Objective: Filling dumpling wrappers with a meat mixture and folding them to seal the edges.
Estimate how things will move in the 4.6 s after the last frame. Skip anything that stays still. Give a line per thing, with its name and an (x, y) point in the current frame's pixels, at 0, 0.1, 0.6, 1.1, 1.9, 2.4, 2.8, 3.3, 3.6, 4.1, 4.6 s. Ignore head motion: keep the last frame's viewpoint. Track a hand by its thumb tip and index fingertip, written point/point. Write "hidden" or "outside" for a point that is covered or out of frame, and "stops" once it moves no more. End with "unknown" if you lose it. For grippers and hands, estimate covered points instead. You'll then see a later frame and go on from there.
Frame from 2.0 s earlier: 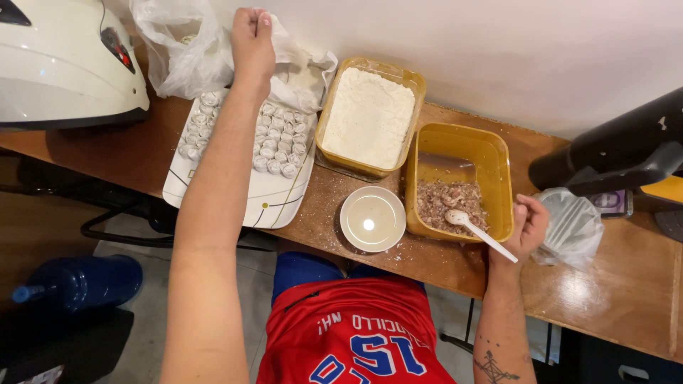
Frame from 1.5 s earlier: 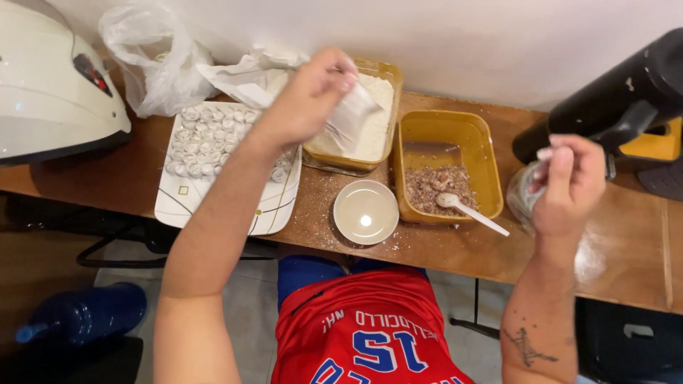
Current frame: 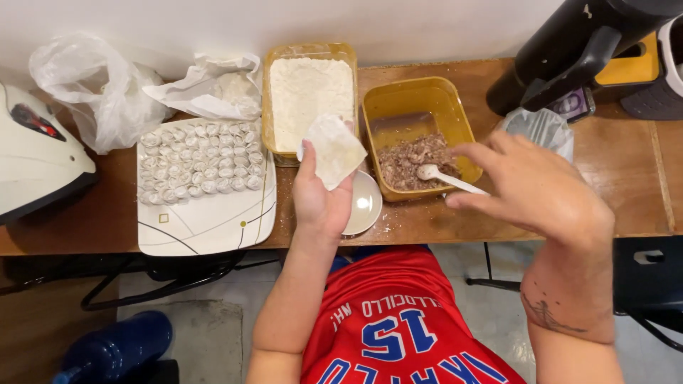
white dumpling wrapper: (335, 150) (337, 151) (361, 157) (360, 156) (359, 157) (368, 154) (336, 162) (355, 167) (358, 167) (359, 167) (364, 160)
white plastic spoon: (452, 181) (452, 181) (452, 136) (445, 152) (433, 164) (469, 137) (473, 142) (466, 143) (450, 161) (434, 170) (464, 148)
left hand: (308, 140)/(328, 121) (313, 142)/(328, 122) (348, 154)/(355, 133) (344, 155)/(352, 137) (340, 156)/(349, 136) (339, 152)/(358, 126) (309, 162)/(324, 134) (326, 161)/(341, 137) (328, 162)/(342, 137) (327, 162)/(339, 138) (336, 159)/(347, 128)
right hand: (448, 195)/(451, 148) (463, 202)/(456, 164) (457, 139)/(450, 137) (453, 145)/(451, 154) (450, 134)/(446, 152) (515, 114)/(493, 128) (518, 127)/(496, 134) (484, 136)/(478, 145) (461, 153)/(462, 162) (445, 144)/(445, 165) (508, 129)/(488, 139)

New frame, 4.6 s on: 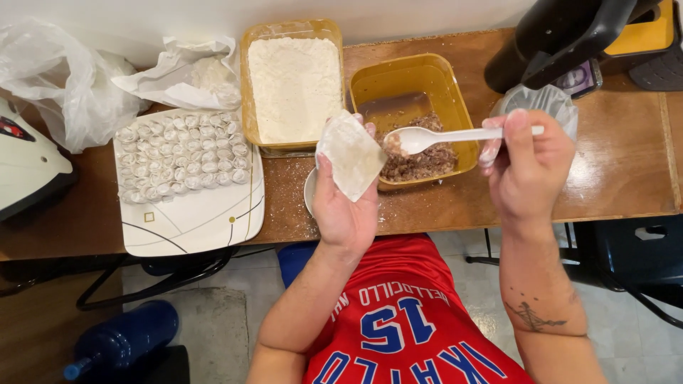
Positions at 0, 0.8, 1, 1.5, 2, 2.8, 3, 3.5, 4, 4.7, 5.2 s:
white dumpling wrapper: (352, 155) (351, 150) (343, 157) (348, 156) (346, 155) (371, 150) (371, 149) (380, 131) (381, 117) (385, 119) (387, 122)
white plastic spoon: (461, 135) (442, 162) (419, 156) (417, 165) (475, 138) (411, 189) (423, 182) (444, 169) (487, 159) (471, 160) (468, 160)
left hand: (320, 156)/(332, 120) (316, 150)/(341, 116) (306, 155)/(326, 122) (310, 156)/(331, 126) (310, 158)/(330, 121) (334, 148)/(363, 116) (334, 149)/(367, 114) (344, 127)/(381, 96) (346, 112)/(381, 83) (350, 115)/(385, 84) (351, 118)/(375, 85)
right hand: (509, 117)/(486, 128) (483, 178)/(468, 179) (429, 147)/(429, 155) (424, 145)/(424, 162) (518, 112)/(498, 129) (450, 221)/(436, 208) (472, 212)/(454, 201) (479, 194)/(466, 182) (515, 183)/(503, 175) (504, 186)/(492, 178) (503, 183)/(493, 174)

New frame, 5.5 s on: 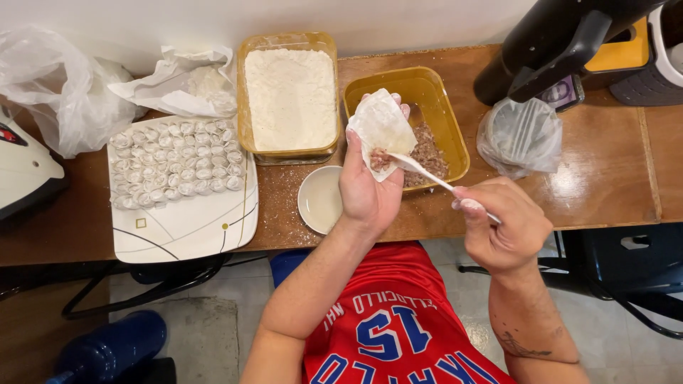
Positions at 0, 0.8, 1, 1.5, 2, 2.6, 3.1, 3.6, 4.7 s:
white dumpling wrapper: (381, 132) (379, 133) (382, 131) (370, 136) (399, 155) (372, 163) (365, 161) (352, 160) (347, 160)
white plastic spoon: (438, 180) (445, 174) (465, 169) (462, 173) (456, 188) stops
left hand: (345, 126)/(371, 97) (343, 127)/(372, 100) (359, 136)/(375, 96) (357, 147)/(356, 105) (366, 160)/(390, 129) (347, 163)/(370, 128) (341, 160)/(374, 132) (334, 161)/(351, 127) (314, 156)/(345, 121)
right hand: (466, 198)/(456, 194) (478, 194)/(464, 189) (504, 184)/(492, 178) (453, 189)/(461, 175) (408, 214)/(408, 208) (394, 201)/(398, 191) (381, 183)/(378, 167) (360, 199)/(361, 182) (357, 192)/(356, 180)

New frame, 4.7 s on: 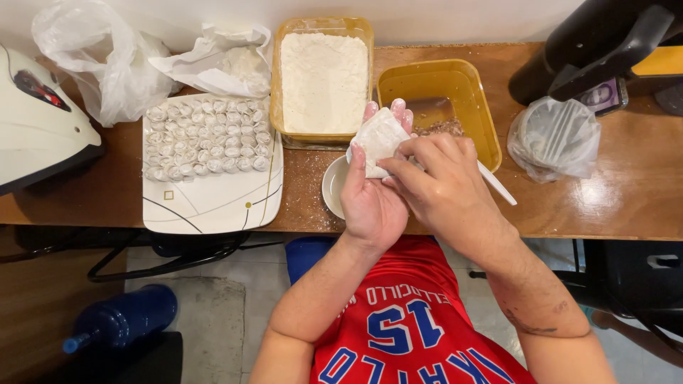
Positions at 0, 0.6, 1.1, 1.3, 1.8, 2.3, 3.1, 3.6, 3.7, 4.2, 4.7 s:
white dumpling wrapper: (379, 144) (366, 153) (359, 157) (355, 165) (352, 169) (350, 168) (359, 169) (380, 166) (379, 167) (368, 173) (371, 178)
left hand: (346, 138)/(378, 107) (307, 156)/(378, 108) (299, 164)/(373, 112) (294, 166)/(367, 109) (292, 181)/(358, 113) (291, 185)/(355, 116) (345, 172)/(351, 125) (365, 182)/(359, 154) (367, 187)/(356, 159) (352, 185)/(324, 163) (358, 188)/(329, 157)
right hand: (386, 176)/(387, 165) (387, 173)/(374, 168) (381, 174)/(373, 169) (380, 177)/(370, 172) (373, 178)/(366, 172) (365, 179)/(364, 171) (375, 161)/(379, 130) (404, 152)/(401, 148) (401, 152)/(397, 148) (389, 170)/(407, 134) (388, 167)/(422, 138)

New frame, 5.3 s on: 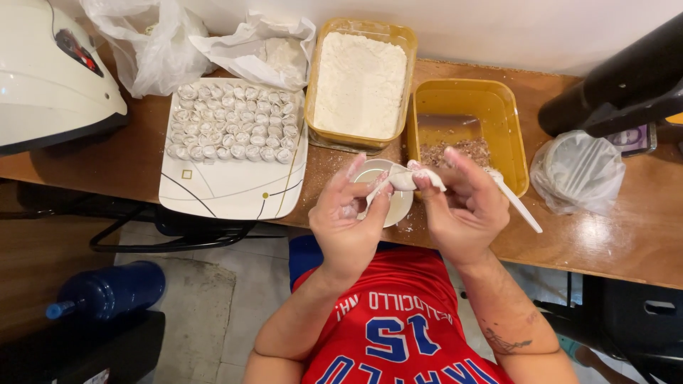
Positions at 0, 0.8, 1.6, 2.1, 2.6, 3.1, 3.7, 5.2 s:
white dumpling wrapper: (402, 179) (406, 181) (410, 198) (405, 197) (405, 191) (406, 192) (396, 199) (381, 194)
left hand: (387, 189)/(359, 155) (396, 189)/(366, 158) (385, 200)/(361, 185) (388, 199)/(368, 190) (390, 205)/(374, 199) (390, 206)/(372, 195) (383, 201)/(363, 178) (385, 214)/(353, 155)
right hand: (416, 174)/(449, 146) (422, 178)/(450, 157) (453, 196)/(431, 169) (418, 212)/(413, 183) (417, 195)/(411, 173) (411, 203)/(419, 179) (401, 221)/(421, 180) (382, 191)/(381, 182)

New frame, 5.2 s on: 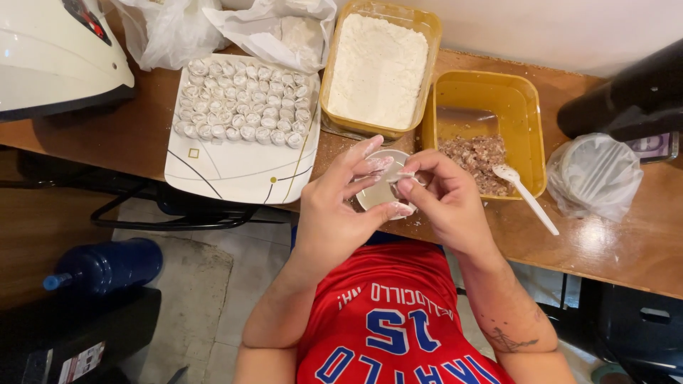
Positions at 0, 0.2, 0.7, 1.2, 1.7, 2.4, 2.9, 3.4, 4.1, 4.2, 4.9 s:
white dumpling wrapper: (401, 185) (391, 179) (358, 163) (365, 166) (393, 192) (386, 189) (405, 204) (402, 212) (368, 85) (372, 80) (386, 90)
left hand: (408, 205)/(382, 142) (401, 196)/(385, 145) (368, 183)/(346, 149) (375, 187)/(355, 157) (399, 215)/(387, 181) (389, 209)/(376, 180) (406, 234)/(398, 193) (404, 229)/(406, 198) (378, 96)/(382, 78) (386, 89)/(387, 75) (379, 99)/(388, 91)
right hand: (403, 181)/(403, 172) (397, 178)/(400, 172) (371, 190)/(377, 187) (423, 172)/(414, 168) (430, 200)/(436, 196) (389, 218)/(418, 167) (407, 221)/(428, 160) (403, 221)/(404, 206) (680, 203)/(674, 184) (656, 206)/(659, 192) (601, 201)/(594, 188)

